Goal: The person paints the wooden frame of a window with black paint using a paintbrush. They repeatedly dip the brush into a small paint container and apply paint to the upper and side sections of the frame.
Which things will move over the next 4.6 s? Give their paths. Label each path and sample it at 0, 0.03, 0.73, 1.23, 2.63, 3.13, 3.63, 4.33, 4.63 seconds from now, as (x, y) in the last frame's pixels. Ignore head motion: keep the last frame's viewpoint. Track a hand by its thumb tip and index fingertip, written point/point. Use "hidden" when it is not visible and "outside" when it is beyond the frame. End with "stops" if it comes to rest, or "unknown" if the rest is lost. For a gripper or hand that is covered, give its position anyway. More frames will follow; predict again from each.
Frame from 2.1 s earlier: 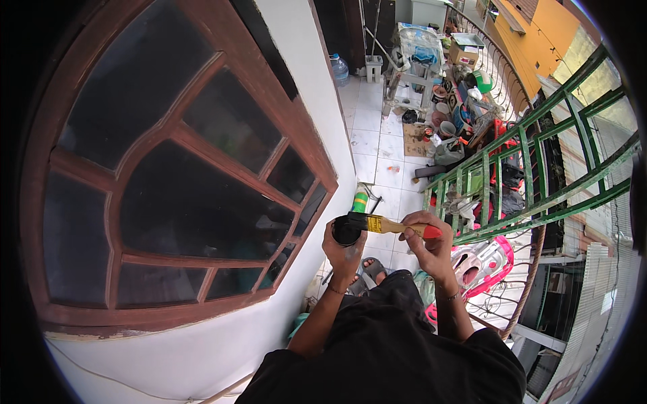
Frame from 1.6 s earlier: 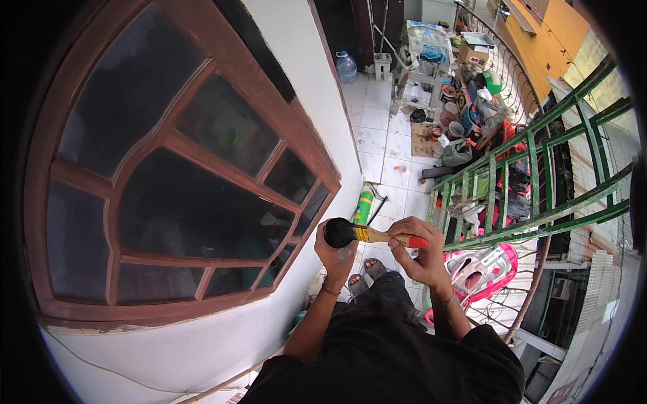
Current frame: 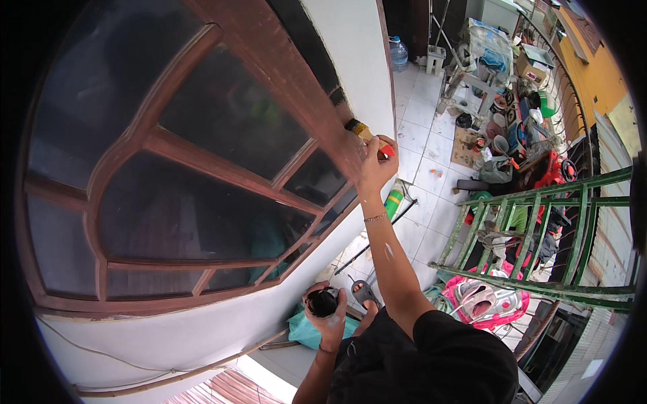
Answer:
wooden paintbrush with red tip: (370, 139) (368, 136) (370, 105) (366, 115) (363, 120) (393, 173) (468, 264) (470, 294) (467, 305)
small cup of black paint: (322, 302) (322, 302) (320, 301) (319, 300) (310, 303) (324, 291) (383, 248) (376, 228) (375, 237)
left hand: (344, 292)/(323, 287) (344, 292)/(323, 287) (343, 289)/(322, 285) (341, 289)/(320, 285) (332, 291)/(313, 286) (344, 283)/(328, 276) (409, 262)/(392, 233) (390, 232)/(384, 218) (387, 238)/(381, 226)
right hand: (375, 137)/(376, 137) (371, 132)/(373, 132) (375, 106)/(376, 105) (377, 122)/(378, 119) (377, 124)/(376, 122) (404, 178)/(403, 176) (477, 275)/(476, 270) (477, 305)/(475, 300) (473, 313)/(470, 310)

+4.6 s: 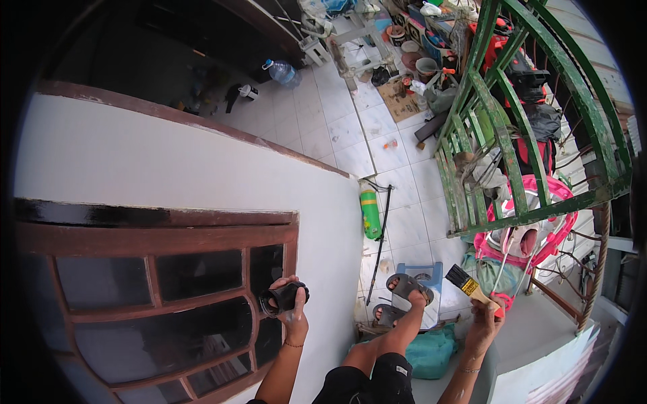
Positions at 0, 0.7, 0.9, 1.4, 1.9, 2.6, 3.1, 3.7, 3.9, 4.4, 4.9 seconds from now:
wooden paintbrush with red tip: (478, 295) (468, 297) (468, 296) (449, 285) (276, 214) (223, 214) (173, 218) (162, 220) (153, 218) (184, 207) (196, 209)
small cup of black paint: (284, 298) (291, 298) (289, 298) (270, 307) (263, 343) (239, 369) (226, 382) (226, 394) (221, 398) (172, 383) (173, 386)
left hand: (302, 290)/(285, 282) (305, 290)/(290, 282) (303, 290)/(288, 283) (286, 296)/(269, 292) (279, 331)/(258, 327) (254, 356)/(234, 354) (233, 370)/(219, 369) (232, 382)/(219, 380) (231, 382)/(216, 382) (179, 402)/(171, 365) (178, 403)/(173, 369)
right hand: (492, 303)/(489, 296) (482, 308)/(480, 300) (483, 306)/(481, 298) (469, 297)/(465, 287) (294, 213)/(293, 206) (229, 214)/(234, 209) (170, 216)/(178, 214) (160, 217)/(166, 215) (154, 214)/(159, 210) (181, 202)/(187, 195) (199, 204)/(204, 201)

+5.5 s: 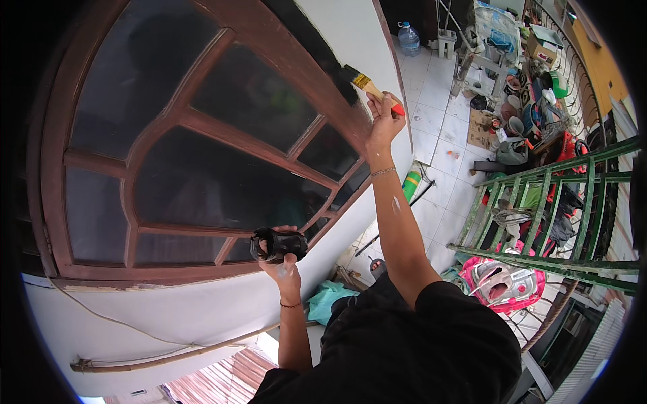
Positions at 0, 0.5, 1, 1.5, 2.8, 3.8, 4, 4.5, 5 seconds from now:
wooden paintbrush with red tip: (371, 90) (370, 97) (365, 85) (364, 99) (365, 89) (363, 90) (370, 104) (363, 86) (371, 96)
small cup of black paint: (278, 245) (281, 251) (280, 257) (280, 259) (290, 265) stops
left hand: (292, 261)/(275, 229) (291, 266)/(276, 235) (291, 267)/(278, 242) (291, 271)/(276, 244) (302, 274)/(289, 250) (302, 276)/(290, 252) stops
right hand: (385, 97)/(383, 94) (384, 100)/(382, 98) (373, 84)/(371, 83) (366, 97)/(368, 94) (372, 99)/(372, 97) (370, 100)/(372, 98) (374, 114)/(376, 111) (370, 97)/(371, 92) (379, 108)/(379, 101)

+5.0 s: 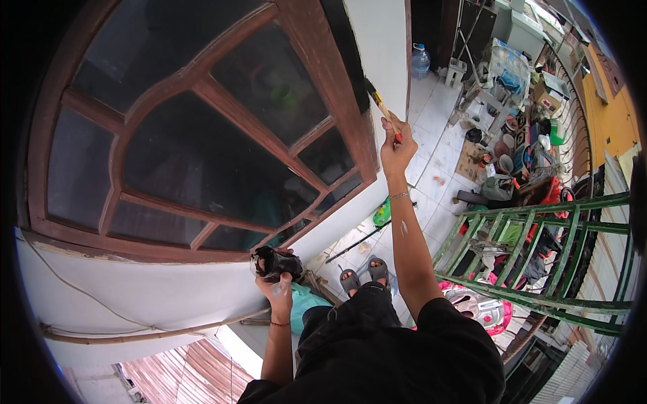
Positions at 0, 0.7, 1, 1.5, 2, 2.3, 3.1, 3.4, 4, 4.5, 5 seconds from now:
wooden paintbrush with red tip: (383, 109) (384, 116) (377, 102) (380, 89) (383, 101) (379, 102) (424, 248) (418, 265) (391, 264) (410, 258) (402, 252)
small cup of black paint: (277, 264) (275, 265) (277, 264) (277, 263) (278, 263) (278, 263) (355, 264) (379, 254) (378, 251) (377, 247) (378, 240)
left hand: (289, 277)/(278, 250) (287, 276)/(278, 252) (290, 276)/(280, 251) (288, 276)/(281, 251) (289, 275)/(280, 250) (291, 276)/(280, 250) (372, 265)/(364, 249) (394, 259)/(386, 240) (391, 258)/(382, 238) (391, 255)/(382, 234) (394, 247)/(383, 226)
right hand: (388, 123)/(389, 116) (388, 126)/(389, 128) (381, 116)/(383, 110) (384, 100)/(386, 98) (389, 114)/(390, 113) (385, 115)/(384, 108) (441, 249)/(443, 243) (424, 266)/(434, 262) (385, 264)/(397, 259) (411, 252)/(425, 251) (398, 255)/(414, 249)

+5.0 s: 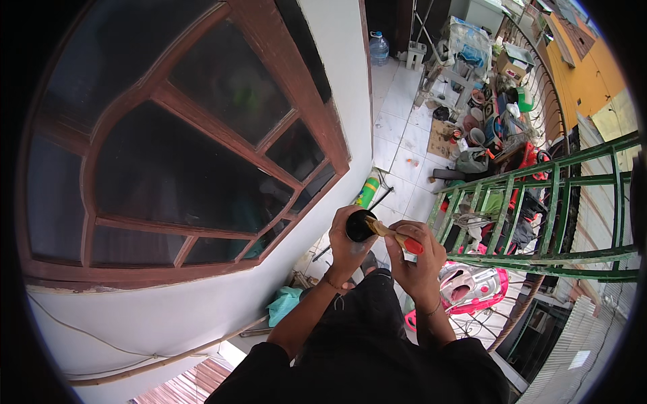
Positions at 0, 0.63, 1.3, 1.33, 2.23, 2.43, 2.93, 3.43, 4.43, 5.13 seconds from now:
wooden paintbrush with red tip: (386, 233) (383, 197) (368, 181) (369, 181) (374, 118) (353, 95) (343, 97) (343, 84) (350, 124) (356, 135)
small cup of black paint: (360, 226) (351, 197) (352, 178) (353, 179) (328, 195) (318, 206) (323, 213) (323, 214) (321, 220) (322, 224)
left hand: (378, 232)/(363, 211) (368, 198)/(356, 182) (368, 178)/(355, 166) (368, 177)/(355, 166) (346, 192)/(333, 183) (337, 203)/(324, 194) (340, 211)/(328, 200) (342, 213)/(329, 201) (340, 218)/(326, 207) (340, 220)/(325, 211)
right hand: (383, 237)/(398, 227) (383, 206)/(396, 200) (375, 203)/(375, 194) (376, 203)/(375, 194) (392, 127)/(394, 126) (372, 104)/(374, 101) (358, 102)/(360, 100) (358, 90)/(361, 87) (362, 126)/(363, 126) (369, 138)/(368, 137)

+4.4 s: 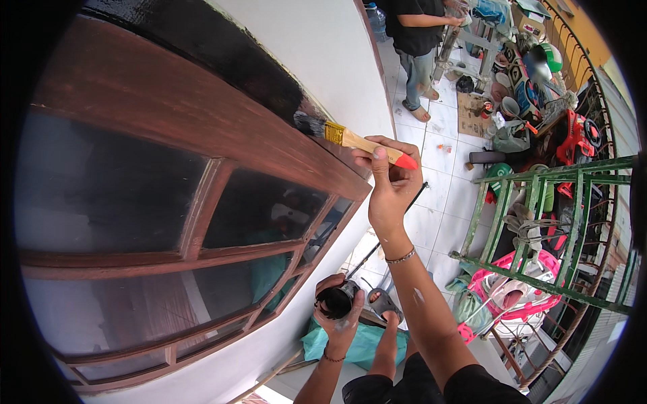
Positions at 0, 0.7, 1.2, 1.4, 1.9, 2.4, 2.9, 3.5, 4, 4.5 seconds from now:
wooden paintbrush with red tip: (355, 142) (372, 158) (359, 143) (373, 154) (322, 160) (324, 158) (341, 162) (340, 158) (343, 158) (346, 157)
right hand: (380, 145)/(382, 140) (396, 161)/(393, 157) (387, 149)/(384, 147) (394, 167)/(393, 158) (315, 188)/(319, 173) (320, 182)/(325, 168) (335, 184)/(342, 170) (336, 178)/(343, 166) (340, 177)/(348, 164) (342, 174)/(349, 162)

